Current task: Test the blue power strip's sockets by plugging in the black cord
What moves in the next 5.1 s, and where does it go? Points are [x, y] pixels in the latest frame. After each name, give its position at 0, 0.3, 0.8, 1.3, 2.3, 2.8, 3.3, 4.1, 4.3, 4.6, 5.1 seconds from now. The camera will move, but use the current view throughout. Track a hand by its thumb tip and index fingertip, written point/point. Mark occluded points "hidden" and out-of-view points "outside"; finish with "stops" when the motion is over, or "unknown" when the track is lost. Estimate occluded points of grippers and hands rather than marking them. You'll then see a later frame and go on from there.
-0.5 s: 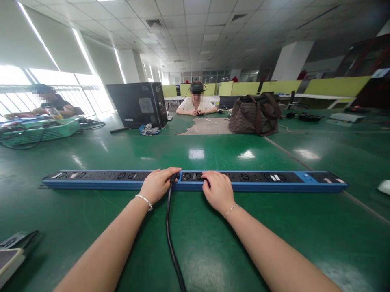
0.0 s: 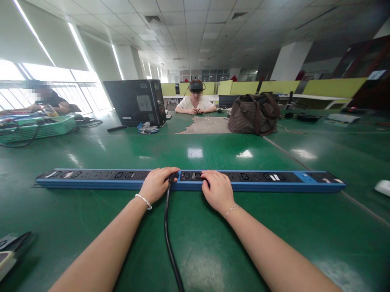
black power cord with plug: [172, 177] [165, 170] [135, 163] [134, 170] [136, 176] [137, 175] [137, 176] [113, 165] [107, 163] [86, 165] [109, 163]
left hand: [176, 178]/[179, 171] [170, 171]/[170, 163] [139, 167]/[141, 158] [140, 173]/[141, 166] [143, 179]/[143, 168] [143, 177]/[142, 166] [142, 175]/[142, 166] unknown

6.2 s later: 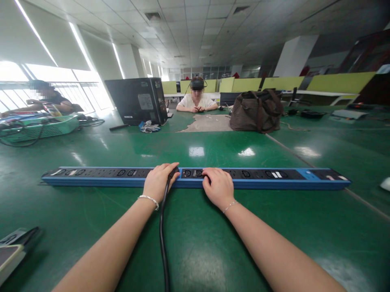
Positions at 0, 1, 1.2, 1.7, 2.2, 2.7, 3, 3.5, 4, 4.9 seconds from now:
black power cord with plug: [174, 171] [174, 174] [175, 174] [171, 174] [172, 175] [172, 175] [173, 176] [173, 174] [191, 164] [214, 168]
left hand: [179, 174]/[178, 165] [179, 177]/[179, 165] [179, 178]/[179, 165] [174, 180]/[172, 161] [168, 176]/[171, 167] [170, 177]/[172, 169] [170, 178]/[173, 169] [173, 179]/[173, 169] [180, 184]/[174, 168] [181, 184]/[173, 168]
right hand: [206, 177]/[202, 176] [207, 178]/[201, 176] [207, 179]/[202, 175] [177, 184]/[173, 170] [170, 175]/[171, 171] [171, 176]/[170, 169] [174, 178]/[170, 168] [176, 174]/[170, 167] [190, 167]/[189, 159] [211, 170]/[209, 164]

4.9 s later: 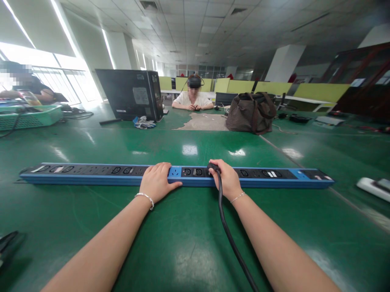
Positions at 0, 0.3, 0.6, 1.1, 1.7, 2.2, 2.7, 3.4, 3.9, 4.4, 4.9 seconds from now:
black power cord with plug: [214, 167] [213, 168] [210, 171] [212, 171] [212, 173] [212, 174] [212, 171] [213, 171] [226, 161] [267, 164] [262, 168]
right hand: [211, 169]/[209, 163] [210, 170]/[208, 164] [209, 172]/[206, 167] [209, 173]/[208, 166] [210, 175]/[207, 168] [209, 175]/[206, 167] [207, 172]/[209, 165] [207, 170]/[211, 167] [217, 159]/[220, 157] [263, 163]/[261, 159] [257, 169]/[255, 165]

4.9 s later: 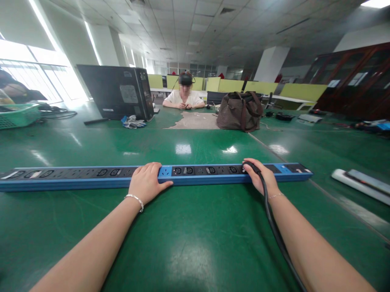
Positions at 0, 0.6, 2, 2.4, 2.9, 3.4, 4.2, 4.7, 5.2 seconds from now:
black power cord with plug: [249, 165] [247, 167] [249, 168] [249, 168] [249, 168] [261, 162] hidden hidden [278, 164]
right hand: [245, 166]/[243, 161] [243, 168]/[240, 163] [244, 167]/[240, 163] [244, 168]/[240, 163] [244, 168]/[243, 164] [261, 162]/[255, 159] unknown

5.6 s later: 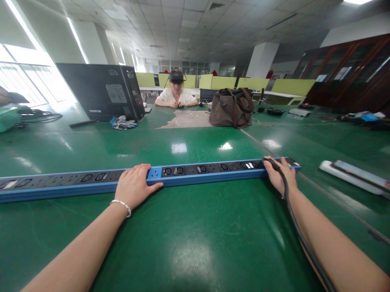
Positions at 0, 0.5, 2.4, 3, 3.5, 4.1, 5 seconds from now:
black power cord with plug: [270, 161] [269, 162] [278, 160] [279, 162] [279, 161] [280, 161] [275, 159]
right hand: [266, 163]/[264, 158] [265, 163]/[263, 159] [277, 159]/[273, 157] [276, 161]/[274, 158] [275, 161]/[273, 157] [277, 160]/[277, 161] [277, 157]/[275, 156]

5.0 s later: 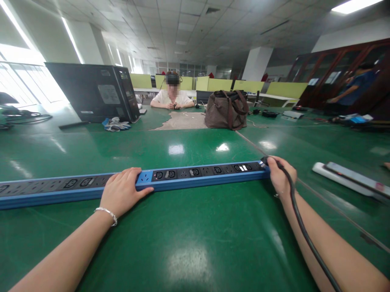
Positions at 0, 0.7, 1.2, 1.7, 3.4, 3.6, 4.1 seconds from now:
black power cord with plug: [268, 161] [261, 164] [261, 164] [261, 164] [277, 158] [254, 160] [233, 164]
right hand: [271, 159]/[269, 158] [260, 163]/[259, 159] [260, 166]/[258, 161] [260, 166]/[260, 158] [279, 158]/[276, 155] [256, 159]/[253, 156] [231, 164]/[230, 157]

